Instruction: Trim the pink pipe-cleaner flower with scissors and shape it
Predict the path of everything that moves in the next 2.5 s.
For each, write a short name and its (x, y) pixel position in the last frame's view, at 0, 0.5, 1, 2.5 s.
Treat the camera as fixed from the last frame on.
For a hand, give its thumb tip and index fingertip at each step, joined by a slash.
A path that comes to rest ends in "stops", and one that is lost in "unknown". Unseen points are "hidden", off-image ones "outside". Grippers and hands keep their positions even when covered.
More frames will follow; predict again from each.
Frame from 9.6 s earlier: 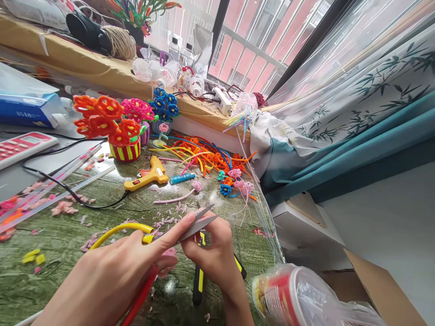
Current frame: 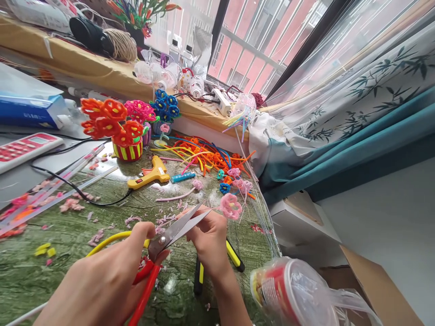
pink pipe-cleaner flower: (230, 206) (224, 213) (222, 206) (222, 203)
left hand: (141, 253)/(151, 242) (145, 250)/(152, 238) (142, 249)/(149, 232) (153, 252)/(161, 231)
right hand: (173, 219)/(174, 227) (179, 227)/(170, 228) (181, 231)/(181, 238) (176, 228)/(182, 234)

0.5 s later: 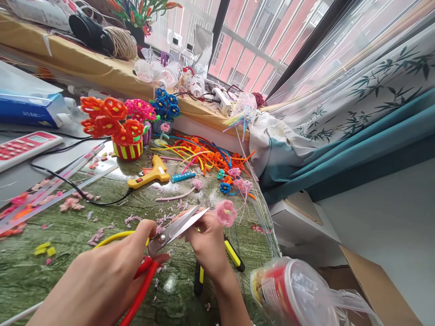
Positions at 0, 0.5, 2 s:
pink pipe-cleaner flower: (225, 213) (223, 206) (223, 203)
left hand: (145, 250)/(152, 237) (142, 249)/(149, 232) (153, 251)/(161, 230)
right hand: (179, 226)/(170, 228) (181, 231)/(181, 238) (177, 228)/(183, 234)

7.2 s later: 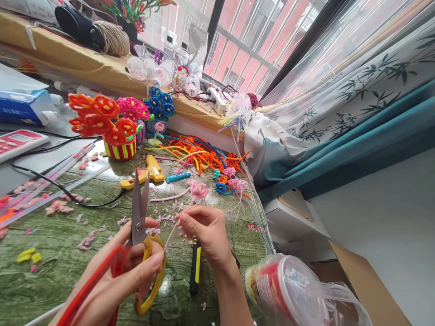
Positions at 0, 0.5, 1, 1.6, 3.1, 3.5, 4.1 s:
scissors with red and yellow handles: (139, 231) (124, 229) (150, 241) (151, 240) hidden (157, 245) (156, 245)
pink pipe-cleaner flower: (198, 191) (208, 193) (210, 197) (205, 198) (218, 205) (215, 204) (213, 203)
left hand: (168, 245)/(153, 225) (150, 238)/(140, 225) (146, 256)/(154, 231) (148, 261)/(154, 229) unknown
right hand: (174, 219)/(179, 223) (177, 221)/(183, 230) (180, 218)/(179, 225) (177, 223)/(176, 230) (184, 220)/(177, 219) stops

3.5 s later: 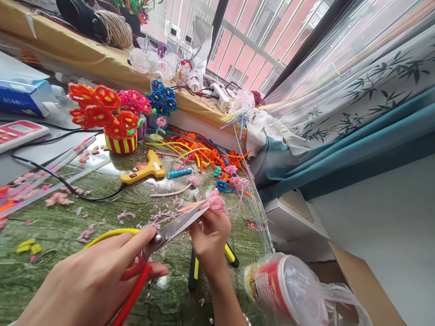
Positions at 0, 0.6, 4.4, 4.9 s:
right hand: (185, 217)/(174, 222) (184, 217)/(175, 222) (173, 216)/(176, 225) (175, 218)/(171, 229)

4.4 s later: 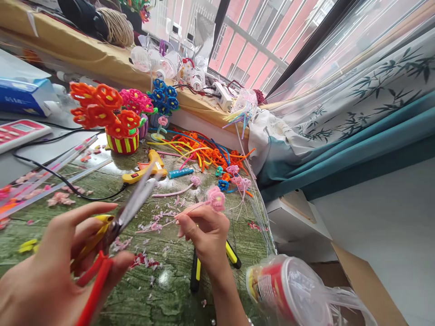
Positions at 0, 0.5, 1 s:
right hand: (176, 217)/(178, 226) (178, 219)/(173, 230) (184, 216)/(177, 239)

